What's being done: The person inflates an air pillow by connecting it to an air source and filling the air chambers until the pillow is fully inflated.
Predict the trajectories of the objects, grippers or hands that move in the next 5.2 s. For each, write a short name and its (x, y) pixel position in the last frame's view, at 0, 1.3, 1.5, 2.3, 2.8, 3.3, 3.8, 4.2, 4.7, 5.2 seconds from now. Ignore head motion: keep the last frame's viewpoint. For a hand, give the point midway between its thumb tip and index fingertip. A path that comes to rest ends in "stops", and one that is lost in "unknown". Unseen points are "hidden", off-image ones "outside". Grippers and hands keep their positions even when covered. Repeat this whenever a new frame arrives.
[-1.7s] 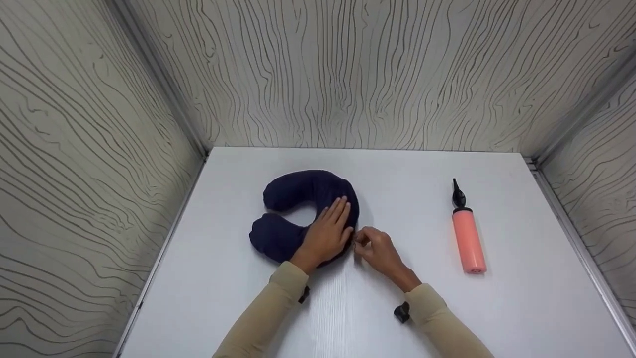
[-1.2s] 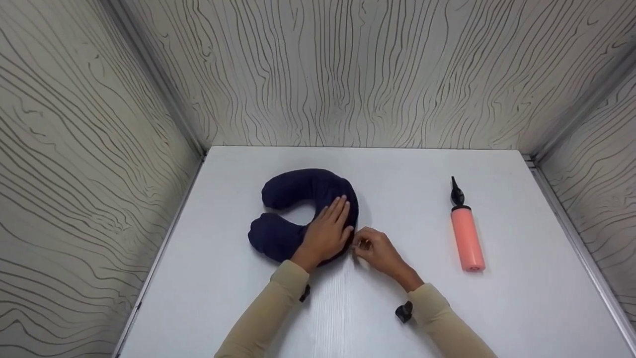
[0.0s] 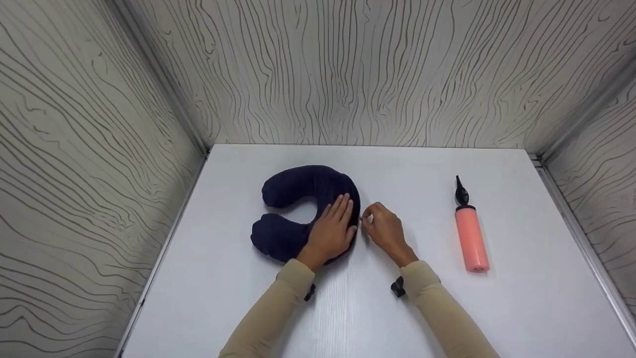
right hand: (371, 225) (373, 212) (375, 220) (375, 234) (377, 232) (379, 218) (378, 206) (375, 200) stops

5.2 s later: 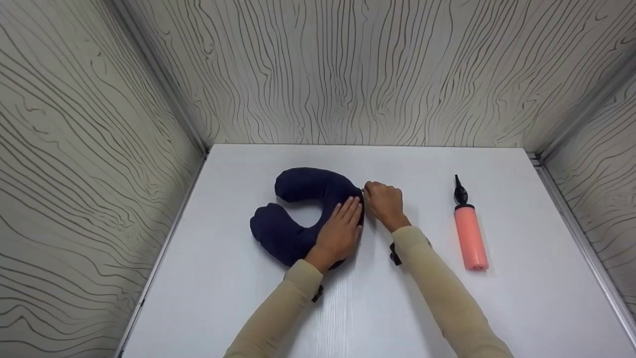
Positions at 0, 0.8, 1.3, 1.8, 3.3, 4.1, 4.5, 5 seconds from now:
navy U-shaped neck pillow: (332, 210) (332, 211) (332, 212) (333, 217) (337, 217) (348, 214) (360, 198) (357, 183)
left hand: (368, 223) (368, 223) (367, 221) (359, 207) (325, 192) (320, 195) (319, 197) (323, 201)
right hand: (374, 197) (375, 195) (379, 203) (375, 230) (348, 255) (382, 231) (399, 216) (404, 199)

